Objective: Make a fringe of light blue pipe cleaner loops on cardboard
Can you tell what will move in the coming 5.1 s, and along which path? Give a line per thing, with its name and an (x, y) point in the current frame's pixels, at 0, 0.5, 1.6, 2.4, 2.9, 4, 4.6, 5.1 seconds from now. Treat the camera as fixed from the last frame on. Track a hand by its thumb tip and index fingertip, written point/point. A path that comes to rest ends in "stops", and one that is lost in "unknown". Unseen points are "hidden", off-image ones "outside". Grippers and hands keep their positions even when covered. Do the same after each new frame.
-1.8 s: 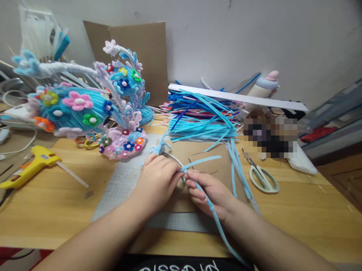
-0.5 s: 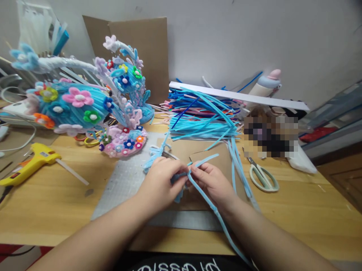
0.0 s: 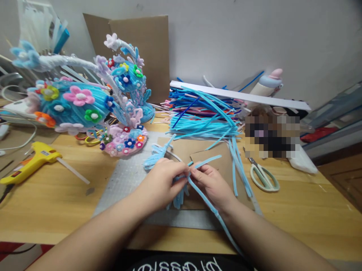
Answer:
light blue pipe cleaner loop fringe: (173, 179) (172, 179) (174, 178) (175, 183) (176, 185) (178, 186) (179, 187) (174, 177)
left hand: (186, 179)/(189, 180) (185, 176)/(185, 178) (189, 176)/(188, 176) (186, 176)/(185, 179) (186, 177)/(184, 181) (193, 183)/(195, 179) (193, 179)/(192, 176) (177, 164)/(176, 162)
right hand: (191, 168)/(191, 171) (190, 168)/(190, 169) (196, 165)/(194, 166) (191, 167)/(188, 169) (192, 165)/(188, 170) (197, 160)/(196, 169) (198, 160)/(195, 166) (187, 179)/(183, 173)

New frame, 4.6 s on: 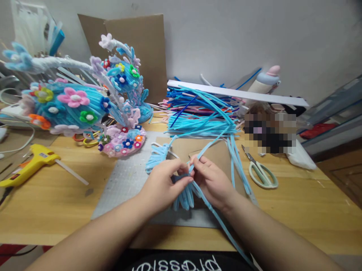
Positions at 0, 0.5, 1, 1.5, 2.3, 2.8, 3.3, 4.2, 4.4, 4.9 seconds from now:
light blue pipe cleaner loop fringe: (176, 187) (171, 176) (168, 170) (169, 172) (173, 178) (186, 182) (173, 178) (164, 186) (163, 185) (161, 186)
small brown cardboard rectangle: (204, 158) (204, 158) (204, 158) (204, 158) (204, 158) (204, 158) (202, 161) (200, 163) (202, 163) (200, 167)
left hand: (190, 178)/(189, 175) (174, 163)/(173, 161) (167, 154)/(167, 154) (167, 154)/(167, 153) (178, 168)/(181, 159) (173, 158)/(176, 150) (159, 161)/(154, 165) (181, 169)/(184, 171) (183, 165)/(182, 172) (184, 175)/(181, 180)
right hand: (194, 159)/(192, 165) (185, 178)/(180, 172) (186, 173)/(181, 182) (182, 178)/(183, 188) (176, 184)/(174, 174) (208, 174)/(205, 168) (195, 162)/(187, 160) (197, 166)/(204, 144) (198, 158)/(201, 145) (200, 162)/(198, 161)

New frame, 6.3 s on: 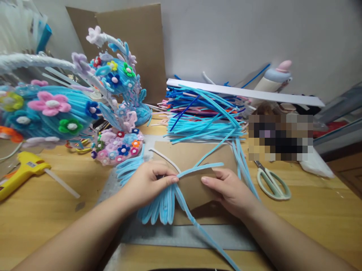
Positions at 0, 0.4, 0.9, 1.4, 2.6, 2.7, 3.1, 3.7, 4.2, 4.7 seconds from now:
light blue pipe cleaner loop fringe: (156, 200) (158, 203) (157, 204) (153, 211) (156, 201) (156, 202) (154, 205) (154, 204) (149, 225) (144, 260)
small brown cardboard rectangle: (198, 189) (198, 189) (198, 189) (195, 191) (189, 173) (190, 175) (190, 175) (189, 174) (199, 201) outside
left hand: (179, 178)/(179, 184) (177, 175)/(176, 186) (179, 181)/(176, 188) (179, 185)/(174, 194) (175, 172)/(167, 179) (175, 172)/(167, 179) (172, 172)/(163, 178) (171, 172)/(162, 176) (174, 189)/(166, 191) (183, 239)/(174, 236)
right hand: (201, 179)/(192, 176) (201, 179)/(192, 178) (200, 179)/(193, 184) (203, 174)/(194, 164) (190, 211)/(188, 217) (194, 206)/(190, 214) (198, 203)/(195, 216) (198, 202)/(195, 214) (194, 238)/(194, 247) unknown

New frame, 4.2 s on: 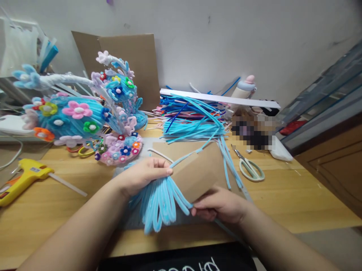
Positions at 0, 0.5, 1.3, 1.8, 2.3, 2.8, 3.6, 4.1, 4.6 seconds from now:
light blue pipe cleaner loop fringe: (157, 200) (156, 225) (153, 227) (159, 227) (158, 227) (159, 203) (158, 191) (158, 192) (157, 217)
small brown cardboard rectangle: (194, 177) (203, 228) (199, 231) (206, 233) (203, 231) (191, 199) (189, 164) (187, 164) (203, 209)
left hand: (174, 171)/(168, 175) (184, 206)/(177, 208) (184, 213)/(174, 212) (187, 220)/(187, 217) (186, 218)/(181, 217) (178, 182)/(170, 186) (171, 166)/(169, 170) (170, 166)/(169, 170) (178, 200)/(173, 199)

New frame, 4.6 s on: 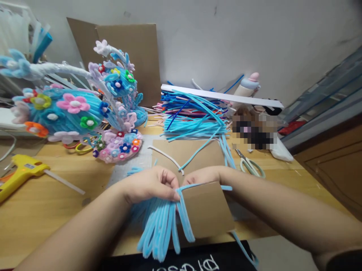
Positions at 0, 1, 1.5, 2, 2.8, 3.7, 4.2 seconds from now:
light blue pipe cleaner loop fringe: (158, 218) (164, 198) (159, 185) (158, 216) (159, 218) (161, 191) (158, 191)
small brown cardboard rectangle: (207, 211) (195, 189) (185, 154) (203, 205) (199, 206) (190, 161) (189, 161)
left hand: (181, 201)/(175, 199) (182, 174)/(174, 177) (170, 159)/(164, 163) (179, 197)/(173, 196) (181, 201)/(176, 200) (176, 167)/(169, 170) (176, 168)/(168, 172)
right hand: (184, 199)/(189, 200) (191, 179)/(189, 182) (199, 181)/(197, 182) (191, 209)/(194, 200) (188, 195)/(186, 194) (204, 166)/(203, 169) (203, 175)/(202, 179)

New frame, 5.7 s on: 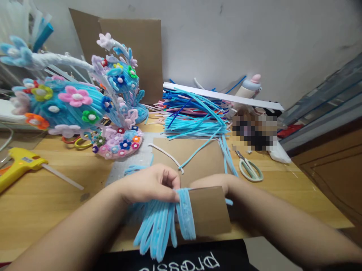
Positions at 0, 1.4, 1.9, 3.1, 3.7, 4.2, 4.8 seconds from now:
light blue pipe cleaner loop fringe: (159, 218) (157, 208) (161, 188) (157, 222) (155, 224) (157, 216) (162, 192)
small brown cardboard rectangle: (208, 212) (196, 197) (191, 157) (203, 222) (205, 225) (200, 208) (190, 178)
left hand: (182, 200)/(176, 197) (178, 188)/(172, 189) (173, 163)/(168, 165) (177, 208)/(174, 203) (178, 208)/(172, 205) (180, 199)/(174, 197) (178, 168)/(173, 173)

